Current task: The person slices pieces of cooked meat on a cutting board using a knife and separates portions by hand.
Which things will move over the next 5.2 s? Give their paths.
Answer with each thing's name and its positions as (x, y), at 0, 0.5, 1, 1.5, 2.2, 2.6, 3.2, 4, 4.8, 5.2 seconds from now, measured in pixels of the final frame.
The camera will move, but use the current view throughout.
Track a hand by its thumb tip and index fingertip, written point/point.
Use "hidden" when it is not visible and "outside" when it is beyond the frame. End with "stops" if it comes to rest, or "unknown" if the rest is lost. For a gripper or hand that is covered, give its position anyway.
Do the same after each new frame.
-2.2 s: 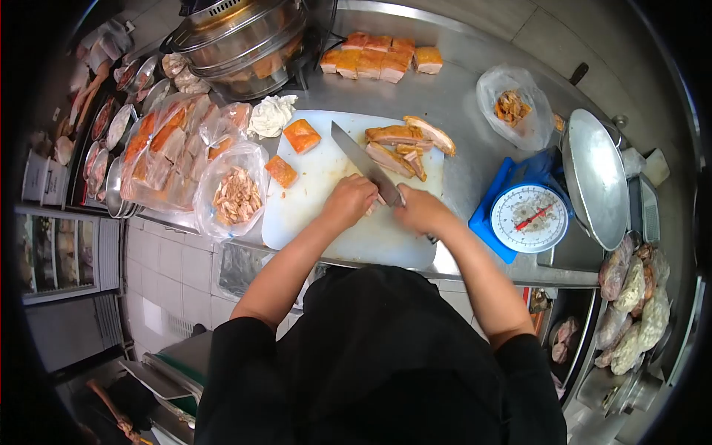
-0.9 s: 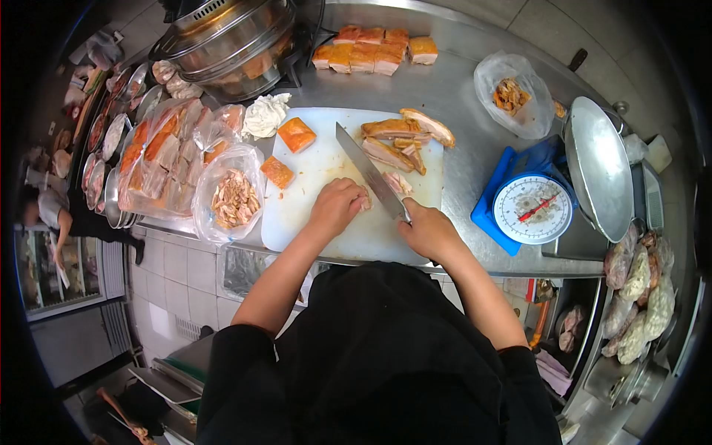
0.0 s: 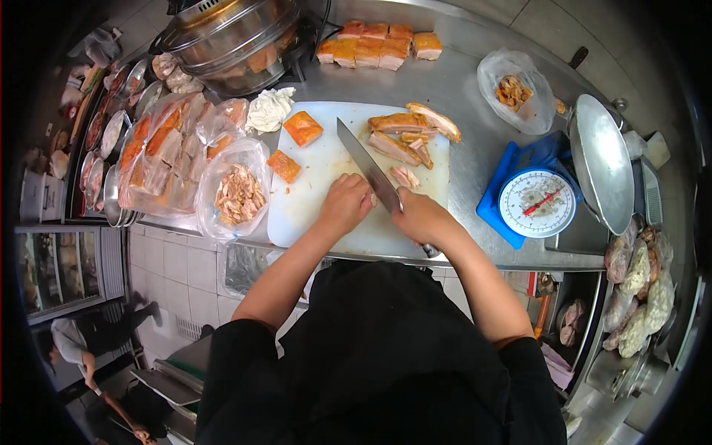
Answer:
steel cleaver: (374, 172) (367, 166) (362, 165) (403, 159) (423, 228) (417, 222) (311, 200) (477, 213) (431, 207) (432, 206)
bunch of pale meat slices: (374, 196) (367, 193) (390, 181) (394, 183) (401, 186) (391, 183) (242, 183) hidden hidden hidden
browned pork strip: (395, 149) (395, 149) (395, 149) (395, 149) (395, 149) (395, 149) (398, 151) (403, 154) (372, 183) (372, 188)
left hand: (369, 197)/(368, 193) (357, 201)/(356, 192) (355, 194)/(354, 188) (358, 157)/(376, 163) (406, 186)/(401, 166) (398, 185)/(391, 171) (231, 158)/(230, 160) (386, 152)/(392, 141) (357, 194)/(359, 175) (357, 196)/(355, 183)
right hand: (395, 217)/(398, 209) (388, 210)/(392, 196) (382, 206)/(384, 194) (406, 209)/(403, 201) (436, 276)/(433, 268) (427, 268)/(425, 261) (352, 244)/(349, 235) (472, 273)/(473, 263) (446, 257)/(452, 245) (447, 256)/(453, 243)

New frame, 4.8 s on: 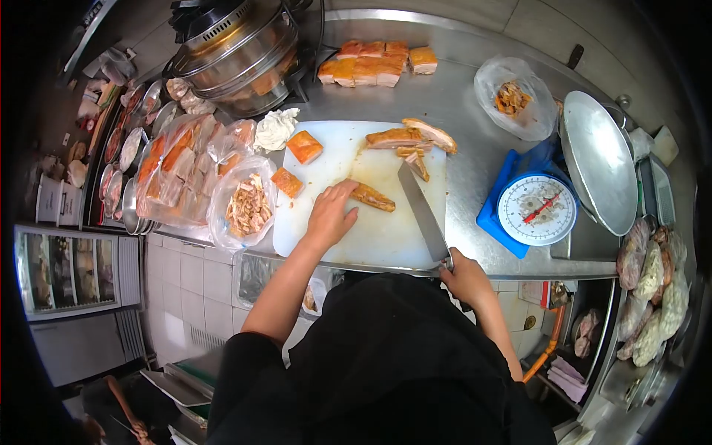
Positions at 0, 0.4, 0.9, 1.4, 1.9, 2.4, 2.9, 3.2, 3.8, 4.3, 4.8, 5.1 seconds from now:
steel cleaver: (426, 218) (427, 217) (429, 218) (430, 242) (431, 248) (420, 248) (427, 247) (430, 247) (423, 239) (422, 230) (409, 204) (402, 191)
browned pork strip: (368, 196) (369, 200) (388, 196) stops
left hand: (354, 207)/(356, 189) (354, 209)/(351, 197) (384, 209)/(382, 212) (389, 216)/(385, 201) (389, 215)/(384, 198) (388, 214)/(384, 198) (390, 211)/(383, 196) (384, 203)/(383, 195) (386, 200)/(382, 177) (386, 200)/(381, 178) (386, 201)/(382, 178) (393, 206)/(383, 177)
right hand: (442, 266)/(448, 255) (443, 265)/(449, 252) (445, 266)/(450, 255) (449, 291)/(454, 283) (449, 298)/(457, 289) (437, 293)/(441, 278) (452, 294)/(453, 283) (453, 299)/(455, 291) (437, 288)/(440, 274) (436, 277)/(439, 265) (427, 245)/(431, 244) (419, 229)/(425, 228)

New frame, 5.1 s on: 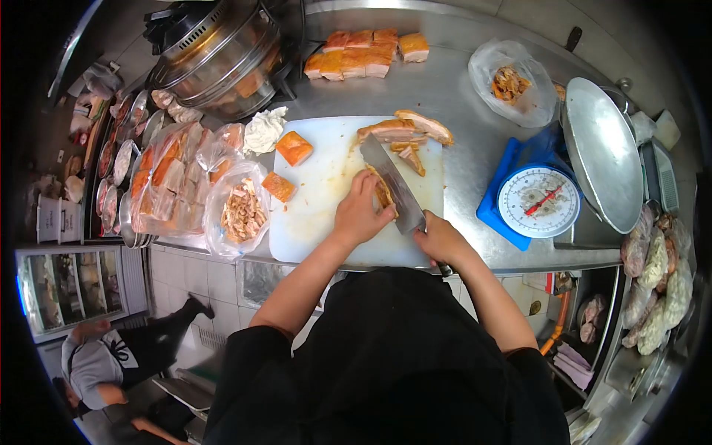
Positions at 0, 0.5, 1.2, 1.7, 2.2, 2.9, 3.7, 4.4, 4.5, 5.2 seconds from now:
steel cleaver: (397, 189) (414, 220) (400, 194) (372, 208) (363, 216) (436, 224) (440, 228) (439, 227) (438, 223) (435, 221)
browned pork strip: (383, 192) (373, 188) (392, 207) stops
pale pork offcut: hidden hidden (336, 186) (332, 197) (329, 206) (351, 195) (513, 77) hidden hidden hidden
left hand: (388, 205)/(376, 175) (374, 207)/(362, 178) (335, 206)/(326, 183) (330, 208)/(323, 194) (330, 213)/(318, 201) (350, 201)/(349, 190) (515, 57)/(513, 62) (519, 121)/(523, 95) (518, 109)/(513, 94) (381, 208)/(387, 200)
right hand: (416, 229)/(422, 226) (439, 258)/(444, 252) (422, 242)/(431, 232) (401, 241)/(409, 231) (398, 250)/(405, 239) (448, 272)/(453, 271) (457, 268)/(459, 254) (457, 264)/(459, 249) (458, 265)/(462, 251) (451, 268)/(454, 259)

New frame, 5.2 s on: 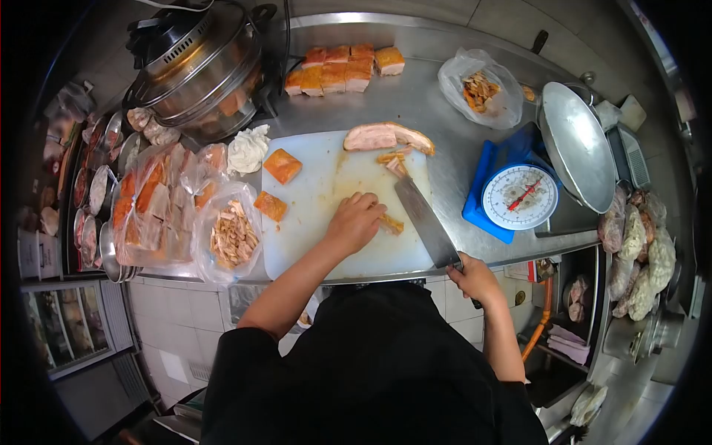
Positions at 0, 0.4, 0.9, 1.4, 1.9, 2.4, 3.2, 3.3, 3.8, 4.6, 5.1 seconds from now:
steel cleaver: (428, 226) (424, 225) (419, 229) (378, 204) (412, 224) (389, 214) (437, 205) (440, 204) (458, 205) (406, 213) (370, 204)
browned pork strip: (386, 220) (386, 218) (386, 219) (375, 212) (373, 206) (375, 213) (399, 209) (401, 209) (392, 208) (378, 220) (370, 215)
left hand: (376, 219)/(382, 210) (383, 220)/(383, 212) (383, 222)/(384, 213) (382, 225)/(383, 218) (335, 227)/(335, 218) (368, 207)/(368, 206) (374, 183)/(388, 189) (375, 184)/(386, 188) (381, 204)/(383, 194) (362, 216)/(362, 210) (363, 214)/(362, 211)
right hand: (449, 268)/(450, 259) (456, 261)/(461, 254) (457, 259)/(458, 249) (412, 233)/(410, 223) (443, 256)/(441, 252) (418, 245)/(421, 236) (451, 247)/(451, 246) (455, 247)/(457, 246) (466, 248)/(467, 246) (437, 261)/(439, 245) (407, 244)/(407, 229)

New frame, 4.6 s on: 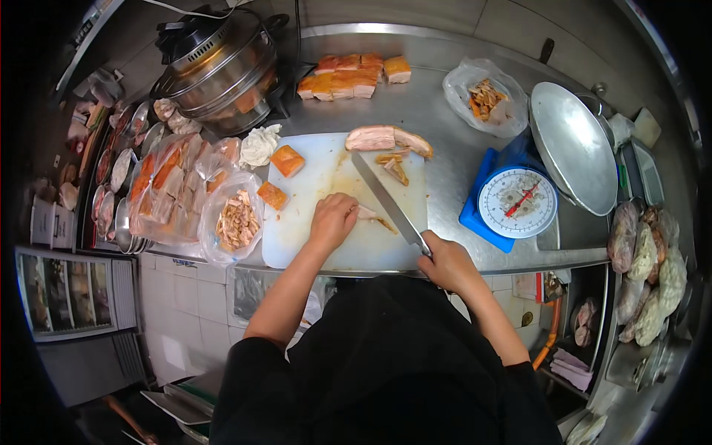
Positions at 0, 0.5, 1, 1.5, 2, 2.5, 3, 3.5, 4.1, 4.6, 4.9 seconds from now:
steel cleaver: (393, 207) (361, 198) (351, 186) (349, 186) (349, 185) (355, 195) (354, 194) (353, 194) (359, 182) (369, 194) (367, 196)
browned pork strip: (369, 215) (362, 210) (359, 210) (356, 211) (352, 212) (348, 213) (354, 215) (358, 216) (340, 222) (353, 218) (361, 213)
left hand: (355, 210)/(355, 205) (356, 209)/(355, 206) (356, 208)/(356, 205) (354, 209)/(354, 207) (348, 210)/(348, 207) (341, 215)/(345, 207) (346, 218)/(347, 215) (353, 215)/(353, 212) (336, 210)/(340, 204) (344, 216)/(349, 208) (350, 214)/(352, 207)
right hand: (420, 256)/(425, 241) (394, 239)/(396, 226) (380, 219)/(382, 208) (379, 217)/(381, 209) (373, 220)/(376, 212) (382, 225)/(385, 215) (383, 229)/(383, 217) (379, 225)/(381, 215) (382, 214)/(383, 207) (392, 228)/(395, 221) (397, 233)/(399, 221)

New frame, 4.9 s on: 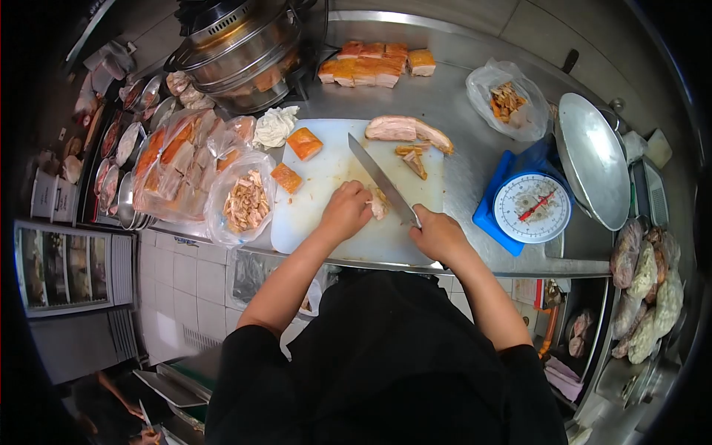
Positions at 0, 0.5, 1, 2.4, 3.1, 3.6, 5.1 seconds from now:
steel cleaver: (387, 187) (373, 180) (373, 186) (401, 166) (403, 231) (306, 221) (437, 218)
browned pork strip: (378, 204) (378, 205) (380, 202) (375, 203) (381, 198) (255, 189) hidden
small wedge of browned pork: (415, 165) (415, 165) (415, 165) (415, 165) (415, 165) (415, 165) (381, 199)
left hand: (366, 204)/(369, 196) (370, 203)/(371, 197) (367, 204)/(365, 199) (356, 171)/(378, 176) (388, 190)/(376, 173) (240, 174)/(237, 166) (368, 197)/(378, 182)
right hand: (415, 228)/(417, 215) (401, 217)/(404, 208) (396, 225)/(399, 212) (411, 209)/(410, 205) (416, 269)/(416, 264) (351, 261)/(349, 254) (450, 264)/(457, 255)

